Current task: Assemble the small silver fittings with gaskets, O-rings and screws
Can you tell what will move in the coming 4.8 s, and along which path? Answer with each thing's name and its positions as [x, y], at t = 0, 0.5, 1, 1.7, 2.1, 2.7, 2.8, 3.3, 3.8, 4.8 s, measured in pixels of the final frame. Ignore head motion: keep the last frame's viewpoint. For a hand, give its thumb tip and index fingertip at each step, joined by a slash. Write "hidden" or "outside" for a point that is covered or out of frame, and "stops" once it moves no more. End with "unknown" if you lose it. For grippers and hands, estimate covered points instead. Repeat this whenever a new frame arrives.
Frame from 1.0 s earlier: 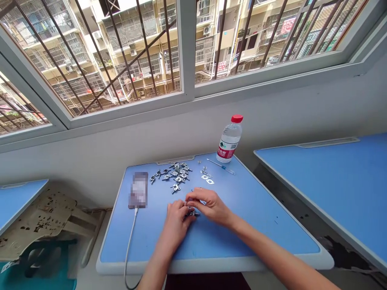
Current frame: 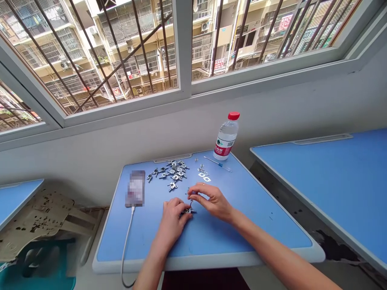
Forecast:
small screwdriver: [191, 201] [190, 203] [189, 199] [201, 187] [204, 183] [204, 183] [204, 183] [228, 177] hidden hidden
silver valve fitting: [189, 211] [190, 212] [189, 212] [163, 182] stops
silver valve fitting: [150, 176] [150, 176] [150, 176] [150, 176] [150, 176] [149, 175] [150, 176] [173, 188] [189, 207] [187, 208]
left hand: [189, 213]/[193, 210] [189, 213]/[193, 211] [188, 212]/[192, 211] [161, 183]/[164, 180] [165, 183]/[169, 180] [152, 175]/[149, 171] [154, 176]/[150, 171] [171, 192]/[175, 186] [184, 211]/[194, 207] [182, 212]/[188, 203]
right hand: [191, 194]/[189, 198] [189, 196]/[186, 202] [185, 193]/[186, 198] [202, 180]/[201, 183] [203, 178]/[202, 181] [203, 178]/[203, 182] [203, 178]/[203, 181] [231, 161]/[225, 164] [220, 161]/[218, 165] [195, 211]/[197, 218]

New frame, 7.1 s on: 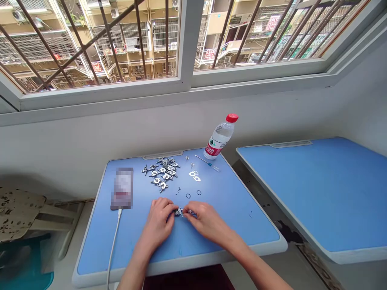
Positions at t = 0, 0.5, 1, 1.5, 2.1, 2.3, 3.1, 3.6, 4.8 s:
small screwdriver: hidden hidden hidden hidden hidden hidden [190, 220] [189, 207] [190, 213]
flat silver gasket plate: [195, 172] [195, 172] [195, 172] [195, 172] [196, 172] [196, 173] [182, 220] hidden hidden
right hand: [187, 213]/[183, 216] [187, 203]/[182, 204] [190, 211]/[186, 214] [199, 193]/[196, 196] [197, 172]/[195, 170] [197, 173]/[197, 173] [186, 220]/[185, 226] [182, 207]/[183, 213] [189, 212]/[190, 217]

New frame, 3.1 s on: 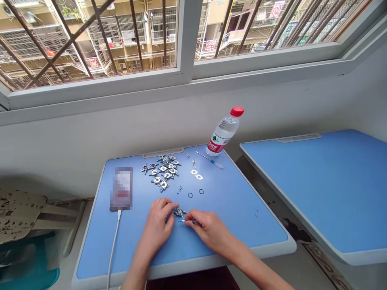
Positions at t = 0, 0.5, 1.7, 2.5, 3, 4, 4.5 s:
small screwdriver: [192, 221] [191, 208] [192, 213] [207, 181] [187, 187] [188, 215] [191, 195]
left hand: [170, 212]/[180, 207] [171, 216]/[180, 208] [179, 210]/[182, 209] [177, 210]/[181, 210] [176, 212]/[181, 212] [176, 214]/[180, 217] [177, 215]/[180, 214]
right hand: [189, 221]/[187, 227] [184, 208]/[184, 214] [192, 212]/[192, 217] [203, 180]/[200, 184] [185, 187]/[182, 189] [189, 210]/[182, 216] [189, 191]/[189, 203]

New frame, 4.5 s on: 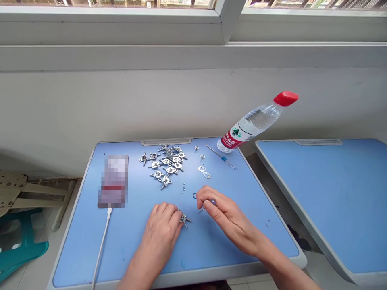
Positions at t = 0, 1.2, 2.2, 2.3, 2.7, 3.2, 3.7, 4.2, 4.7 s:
small screwdriver: [207, 205] [197, 213] [192, 218] [190, 216] [190, 217] [193, 218] [192, 217] [207, 213] [195, 205]
left hand: [179, 219]/[183, 219] [180, 220]/[184, 218] [178, 219]/[182, 221] [179, 220]/[182, 222] [179, 220]/[181, 221] [179, 220]/[181, 224] [179, 219]/[180, 224] [178, 221]/[180, 222] [174, 236]/[182, 226]
right hand: [205, 201]/[202, 214] [202, 215]/[186, 211] [198, 216]/[185, 212] [195, 215]/[188, 213] [197, 213]/[184, 206] [199, 217]/[182, 211] [193, 218]/[189, 218] [202, 209]/[202, 217] [198, 201]/[193, 204]

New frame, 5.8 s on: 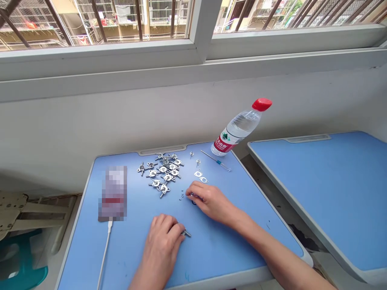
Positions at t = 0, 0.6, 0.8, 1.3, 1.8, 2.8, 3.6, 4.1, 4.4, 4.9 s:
small screwdriver: [193, 197] [192, 192] [197, 221] [190, 243] [191, 235] [208, 225] [196, 225] [195, 228] [183, 234] [186, 232]
right hand: [192, 193]/[187, 198] [192, 192]/[187, 196] [197, 217]/[191, 224] [196, 230]/[192, 238] [195, 227]/[186, 235] [204, 217]/[199, 229] [194, 224]/[195, 234] [193, 229]/[190, 237] [191, 234]/[179, 237] [193, 229]/[183, 233]

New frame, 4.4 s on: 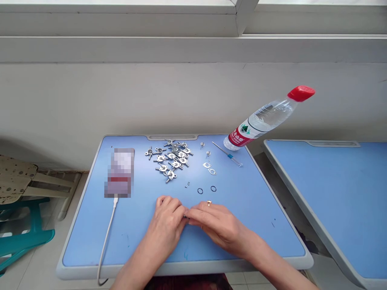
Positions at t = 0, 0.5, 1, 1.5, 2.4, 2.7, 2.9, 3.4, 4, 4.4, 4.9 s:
right hand: [198, 218]/[185, 219] [201, 214]/[191, 216] [204, 213]/[192, 216] [203, 211]/[191, 212] [202, 215]/[186, 208] [203, 222]/[183, 219] [205, 217]/[184, 215] [200, 213]/[190, 213] [199, 216]/[187, 216] [195, 213]/[186, 210] [201, 211]/[194, 215]

